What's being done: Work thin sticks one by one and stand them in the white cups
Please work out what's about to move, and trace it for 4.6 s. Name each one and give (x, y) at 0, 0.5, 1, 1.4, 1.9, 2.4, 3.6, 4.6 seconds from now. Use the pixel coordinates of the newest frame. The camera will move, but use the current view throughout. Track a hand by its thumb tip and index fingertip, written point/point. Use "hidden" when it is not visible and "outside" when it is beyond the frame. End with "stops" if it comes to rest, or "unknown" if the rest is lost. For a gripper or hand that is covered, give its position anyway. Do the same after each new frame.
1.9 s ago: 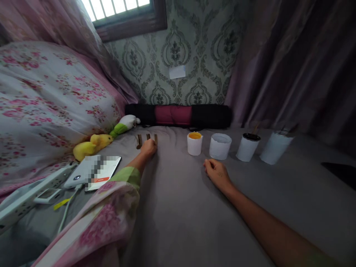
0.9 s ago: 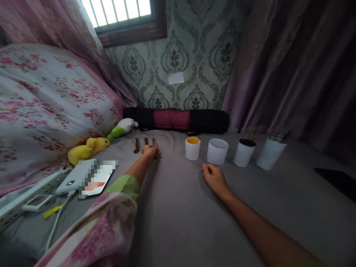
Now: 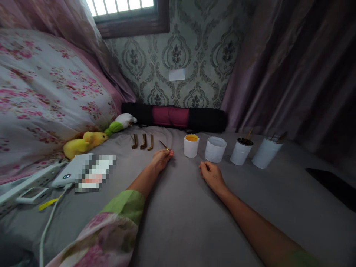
thin gold spoon: (166, 148) (170, 149) (174, 147) (177, 140) (188, 139) (200, 146) (206, 161) (211, 161)
left hand: (170, 153)/(171, 149) (178, 155)/(179, 152) (181, 156)/(182, 153) (182, 157)/(185, 153) (184, 159)/(189, 156) (185, 163)/(191, 159) (187, 168)/(193, 164) (190, 160)/(192, 162)
right hand: (202, 163)/(199, 169) (202, 163)/(199, 169) (202, 163)/(199, 167) (202, 163)/(199, 166) (202, 164)/(199, 166) (202, 163)/(199, 163) (201, 161)/(199, 161) (204, 160)/(202, 161)

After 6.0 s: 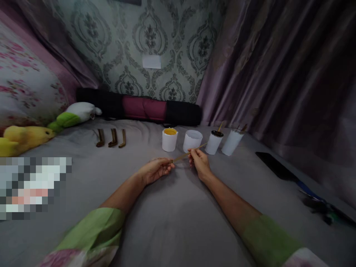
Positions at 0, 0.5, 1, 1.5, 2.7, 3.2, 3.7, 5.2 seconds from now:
thin gold spoon: (188, 154) (188, 154) (190, 153) (189, 153) (228, 134) (238, 121) (232, 123) (222, 130)
left hand: (172, 161)/(174, 161) (172, 161)/(174, 160) (171, 161)/(174, 160) (170, 160)/(173, 160) (166, 158)/(168, 156) stops
right hand: (192, 149)/(188, 151) (201, 145)/(195, 148) (207, 142)/(203, 144) (206, 142)/(202, 143) (252, 120)/(247, 121) (263, 108)/(254, 109) (249, 108)/(243, 112) (228, 124)/(225, 128)

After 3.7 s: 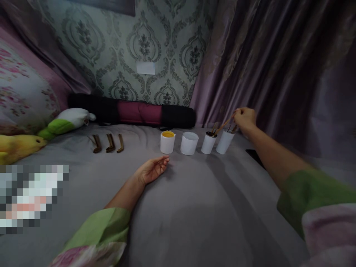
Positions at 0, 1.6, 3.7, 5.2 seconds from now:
thin gold spoon: (224, 124) (216, 130) (215, 128) (215, 128)
right hand: (237, 111)/(232, 114) (220, 125)/(218, 128) (221, 117)/(216, 120) (183, 153)/(181, 158)

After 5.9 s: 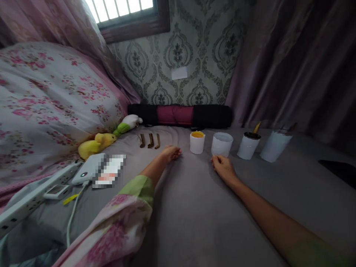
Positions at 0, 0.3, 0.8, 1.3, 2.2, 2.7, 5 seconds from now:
left hand: (180, 149)/(180, 149) (171, 147)/(172, 147) unknown

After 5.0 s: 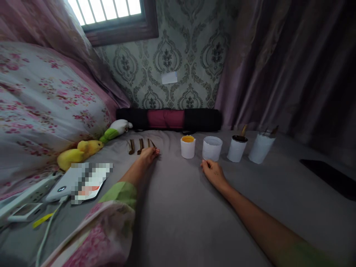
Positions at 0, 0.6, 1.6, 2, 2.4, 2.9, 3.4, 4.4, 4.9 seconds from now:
thin gold spoon: (154, 146) (162, 149) (172, 149) (180, 144) (193, 144) (201, 152) (203, 155) (209, 157) (209, 157)
left hand: (156, 148)/(157, 146) (166, 153)/(166, 150) (181, 159)/(183, 156) (183, 162)/(186, 158) (185, 165)/(189, 161) (187, 169)/(193, 164) (187, 171)/(193, 167) (190, 165)/(193, 168) (195, 169)/(197, 172)
right hand: (203, 161)/(201, 167) (203, 161)/(201, 167) (203, 160)/(200, 166) (203, 160)/(200, 165) (202, 160)/(199, 164) (200, 162)/(196, 162) (198, 164)/(195, 162) (202, 160)/(200, 162) (203, 161)/(201, 163)

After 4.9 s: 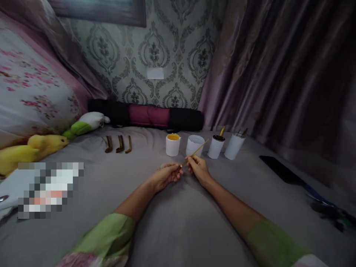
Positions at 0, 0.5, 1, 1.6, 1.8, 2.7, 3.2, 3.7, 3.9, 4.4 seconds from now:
thin gold spoon: (194, 154) (194, 154) (193, 157) (200, 156) (210, 150) (237, 125) (230, 128) (225, 130) stops
left hand: (181, 166)/(183, 168) (180, 168)/(182, 168) (179, 168)/(181, 168) (176, 165)/(179, 166) (173, 163)/(175, 163) stops
right hand: (188, 157)/(186, 160) (190, 156)/(188, 158) (207, 142)/(204, 146) (216, 143)/(214, 145) (229, 138)/(226, 139) (257, 109)/(250, 113) (240, 115)/(236, 119) (231, 122)/(227, 125) (229, 124)/(226, 126) (227, 126)/(225, 129)

